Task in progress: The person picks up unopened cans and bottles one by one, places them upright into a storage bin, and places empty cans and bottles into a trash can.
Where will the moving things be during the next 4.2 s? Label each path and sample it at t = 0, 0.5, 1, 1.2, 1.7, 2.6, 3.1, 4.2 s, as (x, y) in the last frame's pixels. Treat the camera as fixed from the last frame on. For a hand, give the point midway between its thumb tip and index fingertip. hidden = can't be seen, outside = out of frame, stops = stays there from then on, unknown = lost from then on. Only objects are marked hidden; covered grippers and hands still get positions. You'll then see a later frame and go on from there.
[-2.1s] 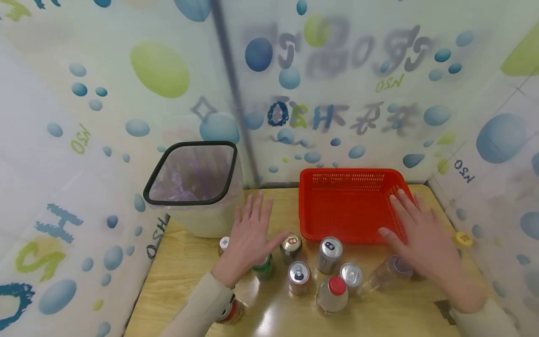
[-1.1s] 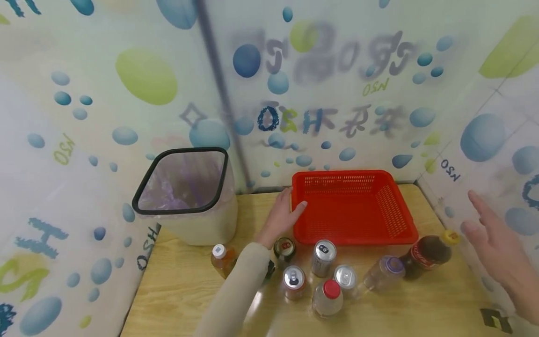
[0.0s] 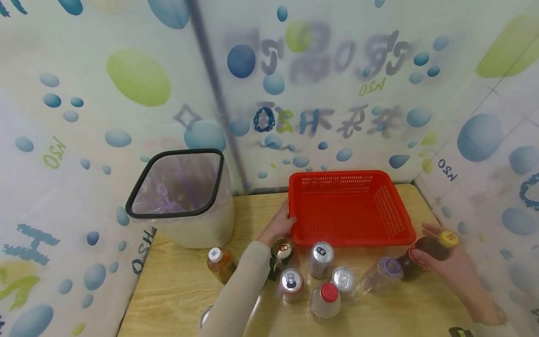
cola bottle with yellow cap: (424, 254) (425, 254) (424, 254) (424, 254) (425, 253) (452, 225) (391, 181) (368, 180)
left hand: (289, 205) (289, 205) (296, 211) (296, 213) (295, 216) unknown
right hand: (414, 236) (413, 240) (413, 240) (413, 241) (413, 241) (439, 210) (384, 167) (362, 168)

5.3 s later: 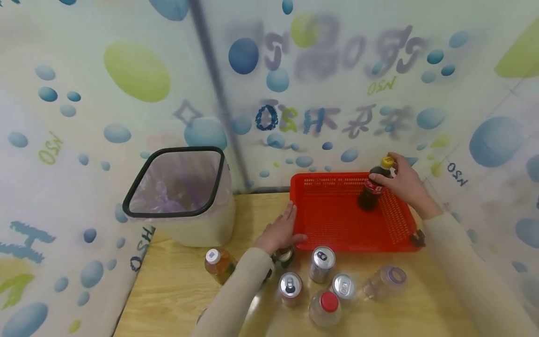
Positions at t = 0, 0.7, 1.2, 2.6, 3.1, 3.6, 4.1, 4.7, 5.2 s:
clear water bottle with red cap: (325, 310) (325, 310) (325, 310) (325, 310) (325, 307) (325, 308) (325, 307) (324, 305) (331, 296)
right hand: (377, 162) (398, 187) (381, 229) (310, 302) (308, 305) (307, 306) (308, 309) (306, 307) (313, 298)

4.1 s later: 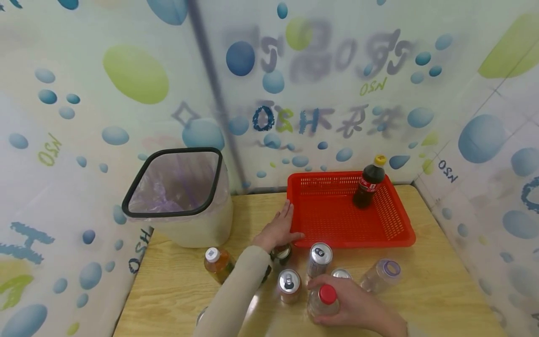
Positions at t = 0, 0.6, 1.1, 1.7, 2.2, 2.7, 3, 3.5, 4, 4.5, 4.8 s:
clear water bottle with red cap: (323, 302) (322, 301) (328, 290) (376, 273) (423, 219) (400, 198) (392, 198) (383, 201) (379, 205) stops
right hand: (306, 303) (305, 301) (311, 291) (370, 264) (419, 198) (395, 182) (386, 184) (374, 189) stops

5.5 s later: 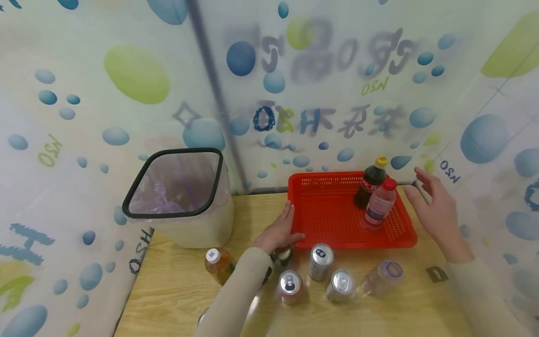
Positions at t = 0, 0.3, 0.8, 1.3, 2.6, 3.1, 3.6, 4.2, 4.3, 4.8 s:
orange and green drink can: (339, 286) (339, 286) (339, 286) (339, 286) (341, 285) (347, 286) (356, 284) (376, 265) (383, 254) (391, 206)
right hand: (408, 176) (416, 182) (398, 214) (348, 263) (330, 281) (334, 282) (342, 281) (364, 258) (370, 247) (382, 200)

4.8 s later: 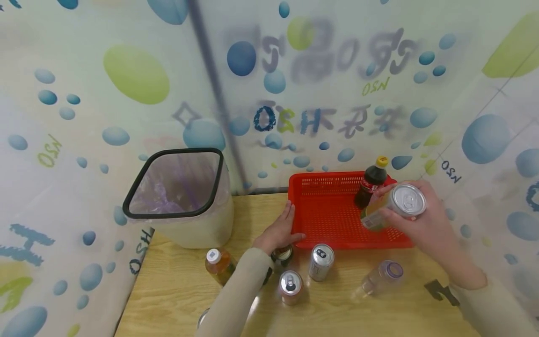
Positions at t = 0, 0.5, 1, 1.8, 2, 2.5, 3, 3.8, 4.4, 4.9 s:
orange and green drink can: (392, 207) (365, 185) (349, 178) (340, 181) (340, 185) (339, 191) (341, 192) (344, 192) stops
right hand: (383, 200) (354, 177) (339, 169) (333, 178) (336, 181) (335, 189) (337, 191) (339, 188) (350, 191) (338, 222)

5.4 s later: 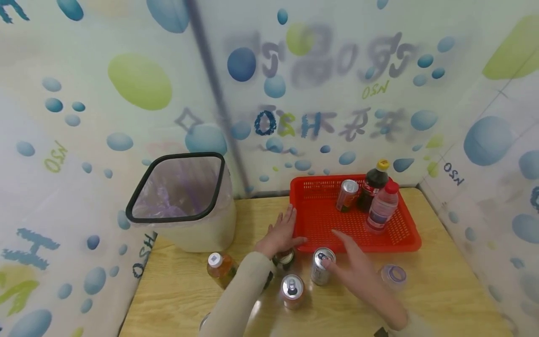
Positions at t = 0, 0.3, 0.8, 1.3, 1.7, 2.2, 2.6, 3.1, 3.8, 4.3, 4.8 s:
tall silver can with dark tab: (323, 265) (323, 265) (324, 266) (326, 268) (328, 273) (327, 273) (327, 273) (335, 270) (346, 266) (366, 245) (377, 230)
right hand: (322, 246) (315, 253) (313, 257) (315, 262) (316, 267) (313, 269) (314, 268) (322, 265) (333, 260) (357, 239) (369, 219)

